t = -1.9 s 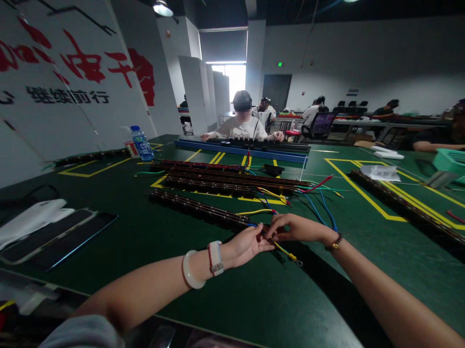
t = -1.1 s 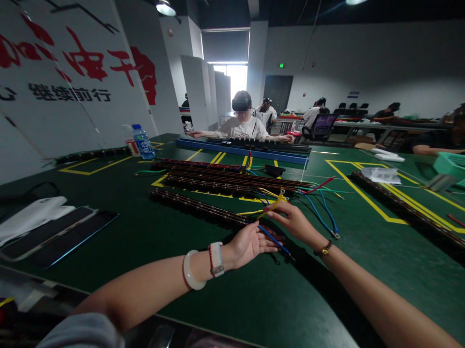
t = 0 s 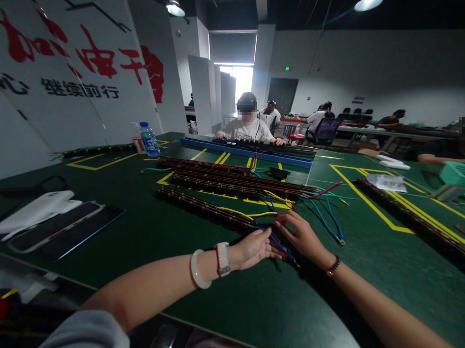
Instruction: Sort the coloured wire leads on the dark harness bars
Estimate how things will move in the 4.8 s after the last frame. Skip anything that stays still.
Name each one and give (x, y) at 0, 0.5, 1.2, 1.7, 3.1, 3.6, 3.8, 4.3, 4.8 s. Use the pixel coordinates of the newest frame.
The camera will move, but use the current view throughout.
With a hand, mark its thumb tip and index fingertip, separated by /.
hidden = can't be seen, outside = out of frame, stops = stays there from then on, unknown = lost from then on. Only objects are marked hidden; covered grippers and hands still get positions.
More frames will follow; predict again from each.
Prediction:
left hand: (271, 229)/(279, 239) (267, 239)/(259, 256) (237, 232)/(233, 224) (243, 216)/(244, 212) (253, 232)/(245, 236) (272, 238)/(273, 242) (272, 235)/(276, 239) (264, 227)/(268, 227) (263, 225)/(268, 229)
right hand: (278, 225)/(274, 223) (283, 227)/(276, 223) (282, 229)/(274, 225) (281, 228)/(275, 219) (272, 228)/(269, 212) (270, 231)/(272, 233) (271, 230)/(273, 235) (266, 237)/(259, 223) (271, 232)/(267, 231)

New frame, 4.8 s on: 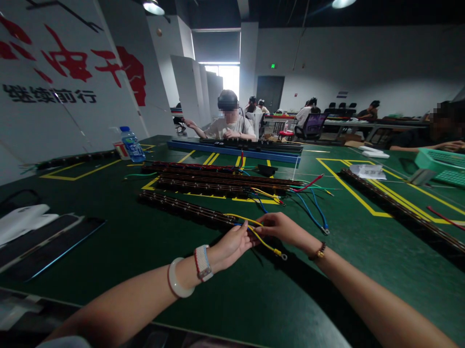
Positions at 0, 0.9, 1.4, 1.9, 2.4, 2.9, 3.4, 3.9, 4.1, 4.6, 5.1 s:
left hand: (249, 222)/(254, 226) (252, 225)/(256, 230) (253, 226)/(257, 229) (251, 227)/(259, 233) (255, 234)/(262, 238) (252, 226)/(249, 244) (244, 234)/(232, 234) (242, 217)/(230, 220) (241, 213)/(234, 218) (243, 219)/(239, 214) (246, 228)/(235, 209)
right hand: (257, 229)/(254, 228) (264, 234)/(252, 227) (262, 242)/(251, 238) (261, 221)/(254, 216) (232, 211)/(229, 208) (266, 224)/(259, 219) (265, 224)/(257, 219) (265, 222)/(260, 214) (265, 222)/(260, 213) (265, 220)/(262, 212) (264, 221)/(262, 220)

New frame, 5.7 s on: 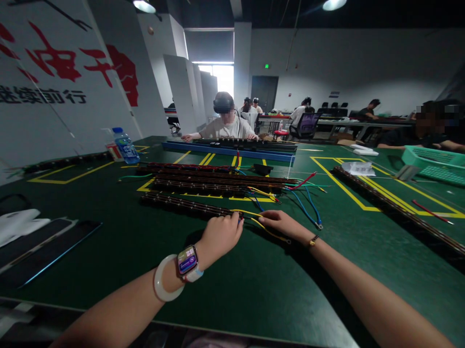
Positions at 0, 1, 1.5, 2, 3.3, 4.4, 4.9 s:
left hand: (243, 223)/(236, 221) (256, 237)/(262, 242) (253, 227)/(257, 227) (252, 223)/(257, 224) (249, 222)/(253, 232) (249, 229)/(259, 237) (249, 230)/(261, 235)
right hand: (260, 220)/(259, 221) (257, 229)/(261, 234) (256, 226)/(250, 222) (253, 229)/(248, 229) (262, 213)/(262, 210) (255, 235)/(246, 226) (255, 233)/(249, 227)

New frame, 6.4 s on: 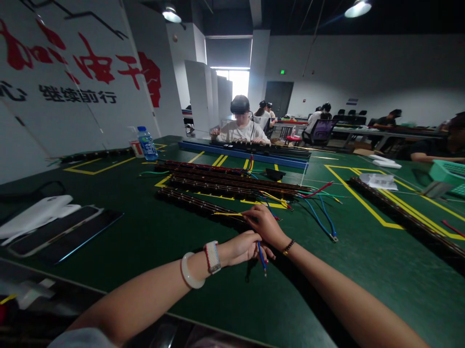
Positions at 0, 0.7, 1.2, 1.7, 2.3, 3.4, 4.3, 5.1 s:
left hand: (265, 239)/(272, 244) (264, 233)/(269, 243) (246, 236)/(239, 242) (252, 232)/(237, 226) (254, 237)/(241, 217) (256, 238)/(249, 211) (272, 248)/(265, 230) (273, 256)/(269, 254)
right hand: (245, 218)/(241, 215) (265, 214)/(259, 213) (271, 223)/(265, 221) (269, 226)/(263, 219) (268, 227)/(265, 217) (268, 226)/(265, 217) (283, 211)/(277, 210) (260, 229)/(262, 217)

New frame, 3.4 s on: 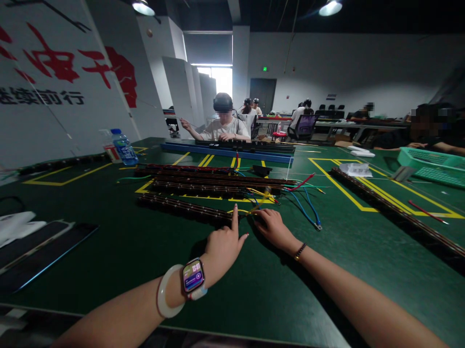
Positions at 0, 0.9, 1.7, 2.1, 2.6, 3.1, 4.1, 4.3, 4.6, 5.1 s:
short dark harness bar with yellow and blue leads: (187, 208) (188, 210) (190, 212) (189, 209) (188, 203) (185, 197) (172, 195) (170, 198) stops
long dark harness bar with red, yellow and blue leads: (393, 213) (393, 213) (393, 213) (393, 213) (393, 213) (393, 213) (393, 213) (393, 213) (393, 213) (428, 230)
left hand: (245, 236)/(236, 209) (259, 244)/(253, 226) (261, 251)/(258, 250) (261, 251)/(258, 250) (260, 253)/(256, 252) (260, 252)/(255, 252) (259, 248)/(258, 248) stops
right hand: (256, 222)/(253, 214) (269, 206)/(264, 206) (248, 226)/(250, 214) (245, 227)/(243, 214) (231, 215)/(238, 209) (225, 208)/(232, 198) (218, 204)/(234, 185) (254, 191)/(259, 173) (361, 196)/(378, 184) (413, 231)/(436, 237)

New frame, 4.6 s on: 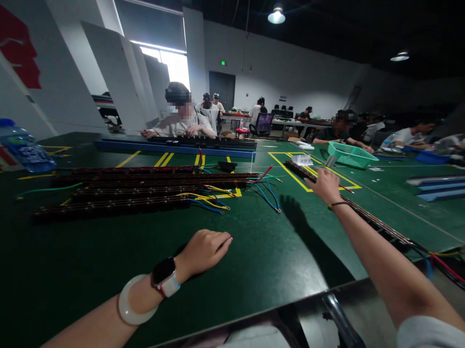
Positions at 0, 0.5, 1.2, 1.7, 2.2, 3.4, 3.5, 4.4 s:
long dark harness bar with red, yellow and blue leads: (338, 198) (339, 199) (335, 201) (332, 202) (335, 193) (111, 226) (107, 226) (114, 226)
left hand: (229, 242)/(230, 242) (228, 241)/(228, 242) (228, 243)/(225, 245) (229, 244)/(226, 245) (229, 244)/(226, 246) (236, 297)/(240, 284) (234, 298)/(239, 284) (231, 254)/(236, 248)
right hand: (305, 181)/(315, 170) (336, 201)/(348, 203) unknown

